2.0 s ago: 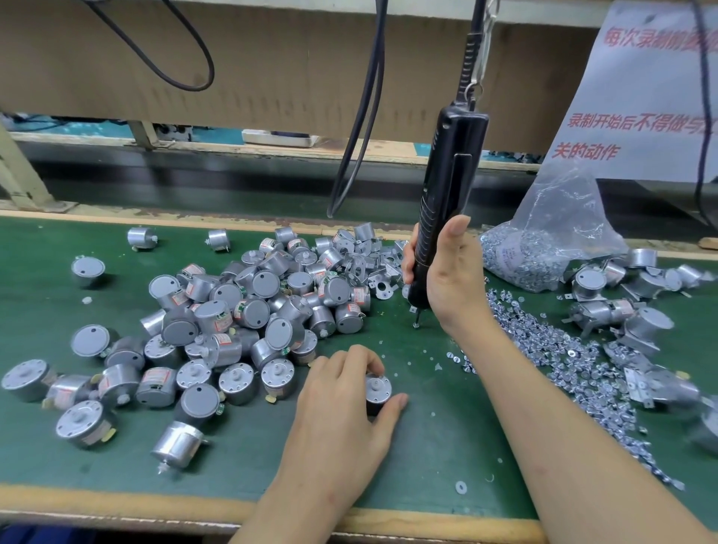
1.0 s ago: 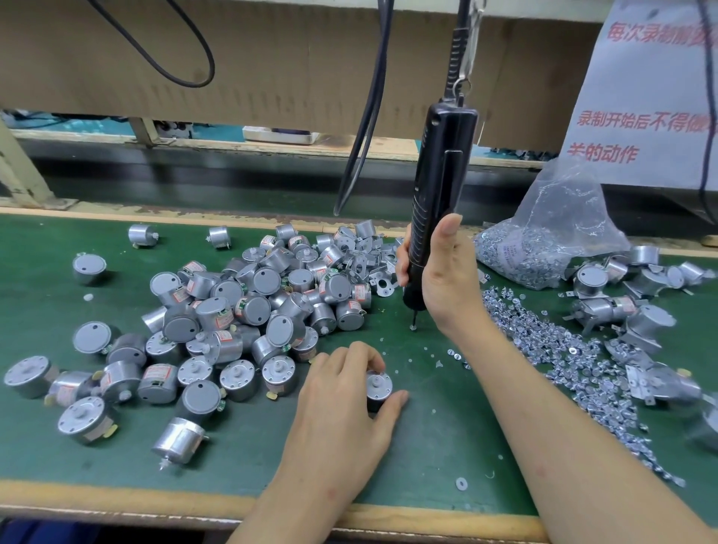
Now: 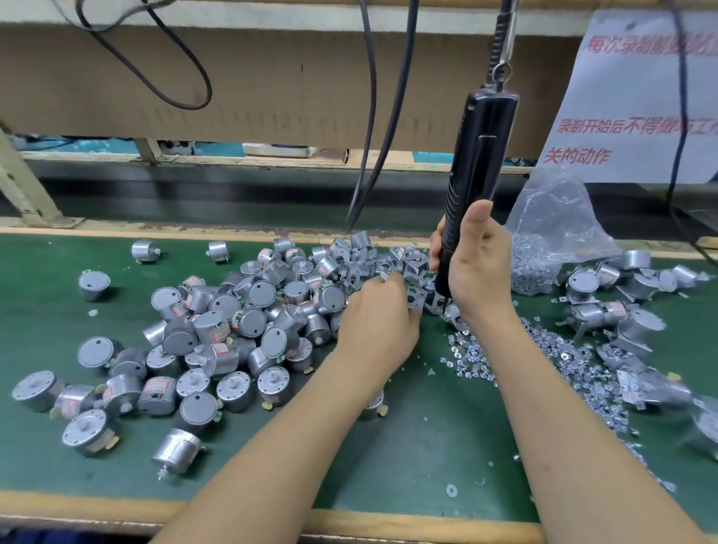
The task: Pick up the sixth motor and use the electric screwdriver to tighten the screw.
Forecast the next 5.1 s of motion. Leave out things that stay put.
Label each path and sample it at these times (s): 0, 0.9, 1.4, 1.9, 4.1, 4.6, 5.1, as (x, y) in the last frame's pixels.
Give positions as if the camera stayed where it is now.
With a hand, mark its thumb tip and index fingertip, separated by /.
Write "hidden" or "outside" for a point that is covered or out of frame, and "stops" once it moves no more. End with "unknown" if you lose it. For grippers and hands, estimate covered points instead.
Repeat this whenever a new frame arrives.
black electric screwdriver: (472, 191) (442, 198) (448, 193) (419, 220) (396, 237) (408, 196) (402, 148)
round silver motor: (374, 404) (374, 404) (368, 398) (370, 401) (373, 390) (374, 389) (344, 450)
metal mounting bracket: (413, 296) (369, 374) (368, 386) (370, 391) (371, 381) (371, 376) (337, 434)
left hand: (415, 302)/(399, 288) (365, 394)/(357, 399) (369, 410)/(370, 376) (376, 413)/(373, 369) (375, 408)/(373, 396) (378, 413)/(374, 357) unknown
right hand: (489, 194)/(438, 238) (455, 205)/(411, 261) (474, 217)/(391, 267) (438, 248)/(353, 303) (394, 285)/(339, 300) (385, 330)/(393, 288) unknown

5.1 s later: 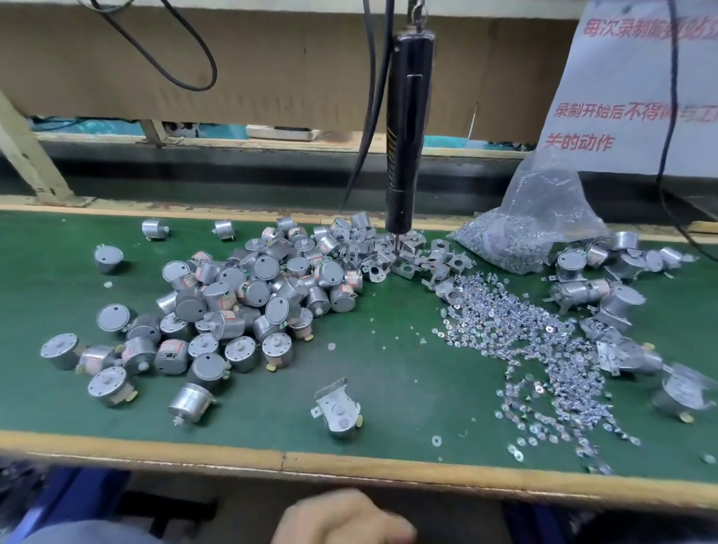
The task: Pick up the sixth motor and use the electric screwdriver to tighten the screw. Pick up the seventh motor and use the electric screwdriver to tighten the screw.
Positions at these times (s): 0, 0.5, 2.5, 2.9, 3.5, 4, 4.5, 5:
black electric screwdriver: (407, 132) (407, 132) (407, 132) (407, 132) (409, 170) (478, 201) (463, 215) (480, 204)
round silver motor: (342, 419) (342, 419) (342, 419) (342, 419) (358, 389) (365, 362) stops
metal mounting bracket: (335, 405) (335, 405) (335, 405) (335, 405) (356, 377) (361, 352) stops

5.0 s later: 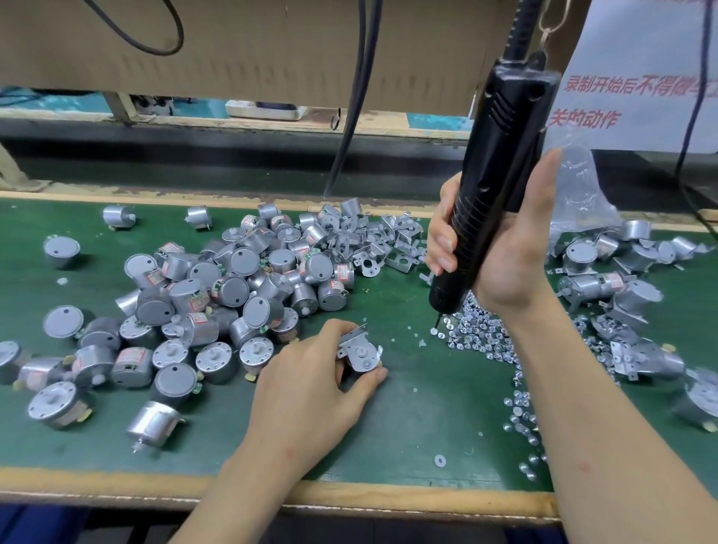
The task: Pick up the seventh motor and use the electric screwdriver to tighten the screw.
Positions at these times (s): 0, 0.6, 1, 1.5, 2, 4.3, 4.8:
black electric screwdriver: (489, 188) (484, 192) (481, 192) (453, 155) (433, 166) (474, 162) (429, 190)
left hand: (390, 367)/(361, 333) (389, 369)/(362, 335) (388, 369)/(361, 335) (393, 372)/(368, 333) (390, 369)/(367, 340) (346, 331)/(340, 314) (336, 330)/(338, 321)
right hand: (546, 146)/(441, 214) (537, 150)/(436, 217) (534, 148)/(434, 214) (490, 133)/(395, 180) (475, 151)/(374, 181) (522, 159)/(409, 176) (450, 175)/(382, 212)

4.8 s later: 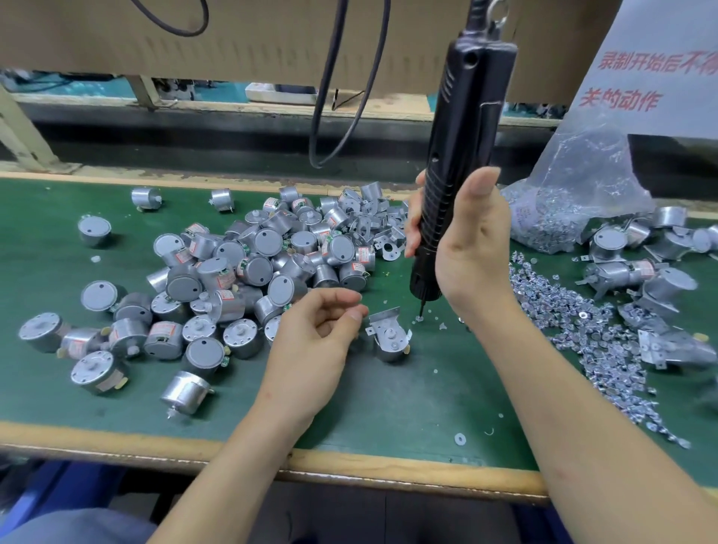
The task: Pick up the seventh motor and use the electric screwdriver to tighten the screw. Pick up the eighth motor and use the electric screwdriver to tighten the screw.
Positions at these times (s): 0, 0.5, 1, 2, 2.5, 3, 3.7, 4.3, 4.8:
black electric screwdriver: (458, 168) (457, 158) (457, 146) (442, 151) (450, 155) (475, 109) (546, 22) (546, 22) (427, 84)
round silver motor: (392, 345) (393, 343) (396, 345) (396, 345) (396, 343) (407, 349) (635, 323) (691, 362) (691, 362)
metal mounting bracket: (387, 331) (390, 332) (394, 335) (395, 336) (396, 337) (406, 341) (685, 312) hidden hidden
left hand: (358, 310)/(360, 301) (403, 359)/(398, 315) (405, 359)/(397, 315) (406, 358)/(397, 319) (406, 358)/(396, 318) (415, 366)/(412, 325) (495, 353)/(522, 329) outside (336, 329)/(294, 315)

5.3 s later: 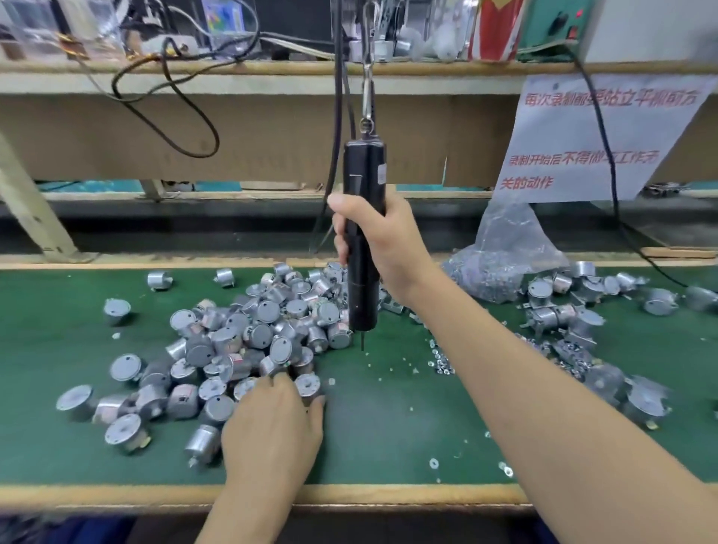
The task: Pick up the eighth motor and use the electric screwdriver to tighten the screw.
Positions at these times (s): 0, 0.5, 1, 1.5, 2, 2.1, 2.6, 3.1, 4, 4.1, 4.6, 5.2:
black electric screwdriver: (363, 233) (447, 272) (451, 277) (449, 272) (447, 272) (446, 272) (447, 272) (447, 272) (453, 269) (454, 269) (450, 270) (441, 271)
round silver motor: (307, 388) (370, 399) stops
left hand: (324, 385)/(291, 391) (391, 405)/(359, 391) (381, 408)/(367, 393) (389, 402)/(358, 399) (390, 403)/(358, 399) (391, 402)/(357, 399) (384, 406)/(364, 394) (395, 403)/(363, 390) (372, 313)/(367, 302) (373, 322)/(371, 311) (378, 302)/(373, 300) (353, 342)/(361, 347)
right hand: (328, 203)/(339, 218) (416, 225)/(426, 252) (424, 232)/(434, 262) (423, 229)/(433, 258) (421, 229)/(428, 257) (420, 228)/(430, 256) (421, 228)/(431, 256) (421, 228)/(430, 257) (423, 231)/(428, 259) (423, 229)/(428, 259) (417, 230)/(427, 258) (411, 231)/(419, 256)

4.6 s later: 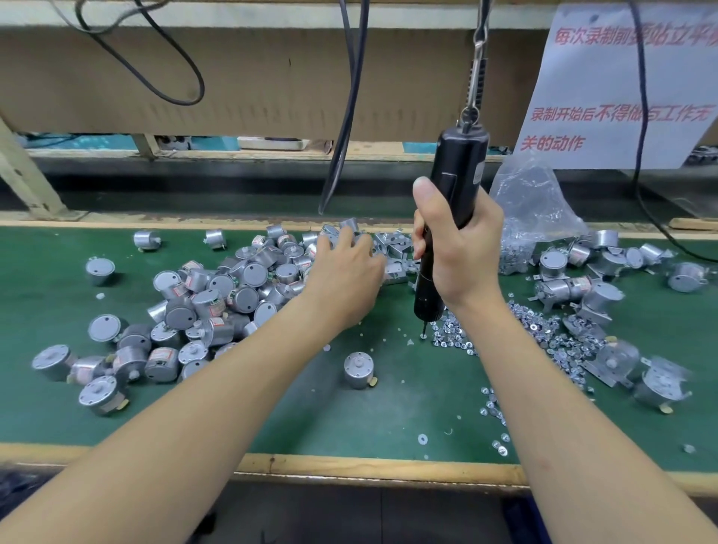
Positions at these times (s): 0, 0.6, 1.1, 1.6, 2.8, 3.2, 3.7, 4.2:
black electric screwdriver: (448, 224) (442, 222) (443, 221) (445, 221) (445, 220) (443, 220) (422, 210) (405, 199)
metal mounting bracket: hidden (358, 328) (323, 386) (321, 386) (344, 352) (357, 358) stops
metal mounting bracket: hidden (356, 315) (332, 355) stops
left hand: (373, 268)/(369, 266) (343, 310)/(352, 315) (316, 366)/(322, 356) (361, 387)/(340, 343) (331, 354)/(334, 344) (358, 358)/(351, 337) (368, 380)/(356, 345) (366, 381)/(362, 345)
right hand: (415, 182)/(426, 216) (408, 183)/(418, 215) (408, 182)/(416, 214) (410, 182)/(419, 211) (409, 183)/(420, 217) (405, 182)/(418, 215) (382, 164)/(392, 210) (368, 153)/(367, 203)

